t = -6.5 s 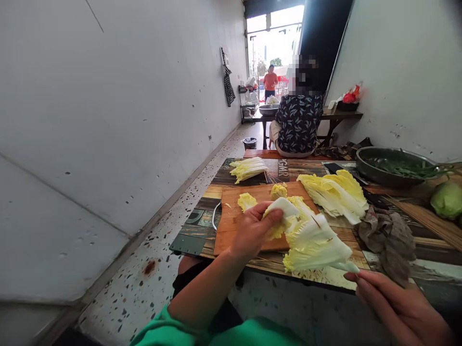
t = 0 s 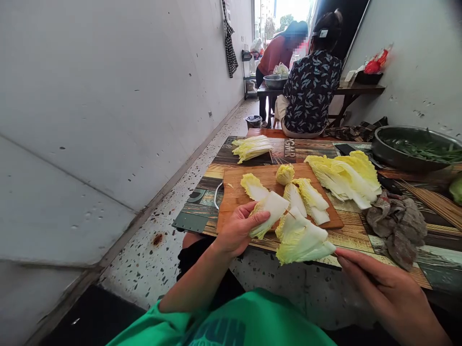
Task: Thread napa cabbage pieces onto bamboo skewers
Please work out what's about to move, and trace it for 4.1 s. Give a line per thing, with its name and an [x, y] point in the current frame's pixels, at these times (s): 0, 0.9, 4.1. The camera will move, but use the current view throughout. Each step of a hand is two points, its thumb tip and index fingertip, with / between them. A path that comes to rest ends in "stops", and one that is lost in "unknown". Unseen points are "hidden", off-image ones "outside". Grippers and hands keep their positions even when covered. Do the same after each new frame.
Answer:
short napa cabbage leaf: [269, 212] [272, 215] [264, 195]
left hand: [274, 213]/[276, 206] [278, 213]/[281, 208] [267, 205]/[267, 201]

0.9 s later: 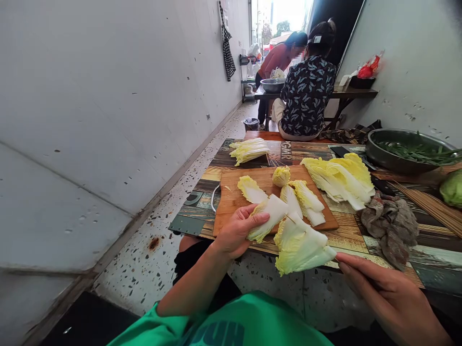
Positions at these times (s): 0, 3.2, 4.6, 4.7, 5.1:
large napa cabbage leaf: [302, 247] hidden [270, 209] stops
short napa cabbage leaf: [268, 216] [260, 196] [253, 188] stops
narrow cabbage strip: hidden hidden [283, 209] [284, 209] [364, 238]
left hand: [273, 215]/[277, 210] [264, 207]/[264, 202] [269, 234]/[277, 226] stops

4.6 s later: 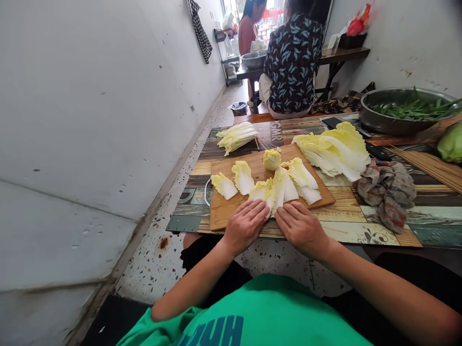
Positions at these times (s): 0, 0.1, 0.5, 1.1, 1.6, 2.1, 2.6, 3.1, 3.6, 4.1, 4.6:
large napa cabbage leaf: [264, 195] [263, 195] [263, 194] [263, 195] [260, 195] [258, 195] [255, 195] [303, 214] [369, 219] [352, 219] [336, 220]
bamboo skewer: hidden hidden hidden [288, 218] [282, 218] [274, 217] [267, 210] [311, 210] [388, 214] [372, 218] [347, 216]
napa cabbage heart: [272, 160] [272, 160] [272, 160] [272, 160] [272, 160] [272, 160] [272, 160] [272, 160] [272, 160] [260, 183] [257, 176]
narrow cabbage strip: [279, 192] [280, 192] [362, 208] [390, 164] stops
left hand: [266, 219]/[273, 210] [265, 219]/[272, 210] [266, 220]/[273, 209] [265, 219]/[270, 209] [261, 218]/[268, 209] [260, 218]/[268, 208] [265, 226]/[272, 210] [238, 195]/[248, 187] [273, 167]/[276, 151] [260, 179]/[265, 171] [265, 162]/[267, 153]
right hand: [277, 219]/[271, 216] [282, 220]/[276, 218] [378, 238]/[364, 233] [315, 227]/[304, 218] [317, 226]/[295, 218] [297, 223]/[285, 220] [275, 219]/[272, 219] [336, 231]/[321, 222] [395, 249]/[391, 240] [379, 247]/[377, 238] [364, 246]/[356, 238]

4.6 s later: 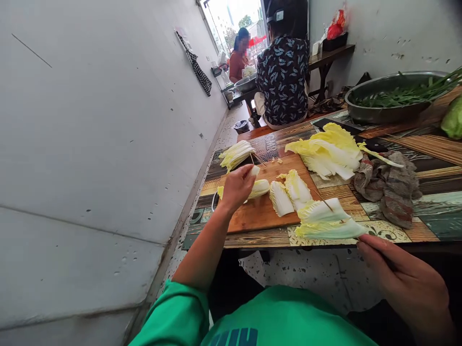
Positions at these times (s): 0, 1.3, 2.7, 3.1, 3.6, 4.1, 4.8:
large napa cabbage leaf: [328, 221] [293, 241] [303, 261] [303, 264] [291, 262] [287, 244] [309, 218]
bamboo skewer: [339, 216] [290, 231] [303, 238] [303, 239] [295, 241] [291, 225] [317, 206]
small napa cabbage leaf: [253, 173] [250, 233] [253, 235] [256, 235] [261, 237] [260, 227] [292, 196]
left hand: [254, 175]/[256, 167] [249, 223]/[250, 211] [253, 226]/[264, 228] [258, 229]/[267, 229] [262, 230]/[269, 237] [256, 220]/[265, 221] [258, 192]/[254, 182]
right hand: [359, 246]/[352, 237] [326, 259]/[313, 247] [332, 260]/[320, 257] [331, 262]/[322, 258] [310, 257]/[309, 257] [311, 243]/[304, 240] [335, 230]/[332, 222]

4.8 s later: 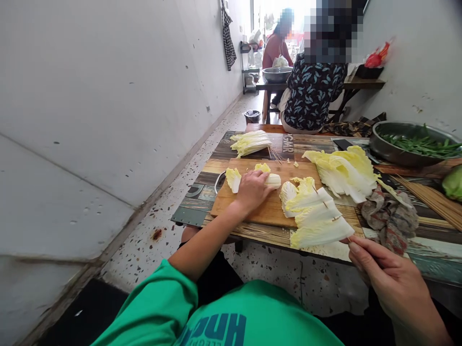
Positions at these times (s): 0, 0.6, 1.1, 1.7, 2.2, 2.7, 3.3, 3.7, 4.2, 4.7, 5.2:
large napa cabbage leaf: [321, 228] [323, 230] [324, 230] [314, 229] [318, 227] [317, 231] [314, 242] [315, 248] [317, 250] [313, 249] [318, 234]
bamboo skewer: [334, 219] [336, 224] [335, 222] [324, 218] [329, 218] [327, 218] [325, 226] [325, 233] [327, 234] [323, 231] [326, 222]
napa cabbage heart: [270, 180] [272, 177] [276, 188] [285, 209] stops
small napa cabbage leaf: [309, 202] [314, 206] [314, 206] [304, 206] [311, 206] [312, 209] [306, 221] [306, 229] [308, 231] [305, 227] [310, 214]
small napa cabbage leaf: hidden hidden [282, 182] [267, 169] [279, 173] [289, 178] [290, 198] [286, 205] [287, 207] [289, 211] [292, 200]
left hand: [271, 187]/[270, 176] [273, 183]/[271, 179] [281, 183]/[278, 179] [273, 166]/[266, 164] [288, 202]/[292, 195] [289, 180]/[291, 176] [294, 195]/[287, 191] [294, 200]/[288, 197] [296, 202]/[288, 200] [297, 206]/[287, 202] [292, 197]/[290, 185]
right hand: [349, 246]/[342, 238] [351, 251]/[343, 243] [350, 250]/[342, 242] [337, 243]/[328, 238] [340, 242]/[332, 234] [339, 243]/[331, 238] [344, 253]/[330, 246] [347, 258]/[331, 250] [349, 259]/[331, 251] [344, 256]/[327, 252] [348, 241]/[334, 236]

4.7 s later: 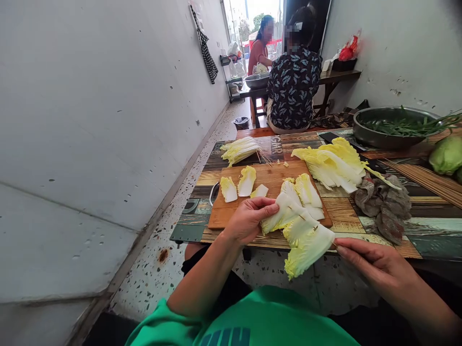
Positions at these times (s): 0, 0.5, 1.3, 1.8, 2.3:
large napa cabbage leaf: [308, 247] [311, 231] [308, 170] [297, 190] [294, 181]
bamboo skewer: [315, 228] [316, 218] [317, 182] [314, 196] [310, 194]
small napa cabbage leaf: [298, 226] [300, 212] [295, 166] [295, 182] [295, 156]
small napa cabbage leaf: [278, 213] [279, 202] [286, 160] [290, 175] [288, 144]
left hand: [283, 207]/[276, 204] [277, 200]/[276, 188] [265, 196]/[263, 184] [298, 207]/[294, 186] [303, 194]/[319, 199]
right hand: [336, 250]/[324, 248] [338, 235]/[327, 231] [322, 198]/[312, 190] [318, 204]/[313, 205] [310, 202]/[304, 208]

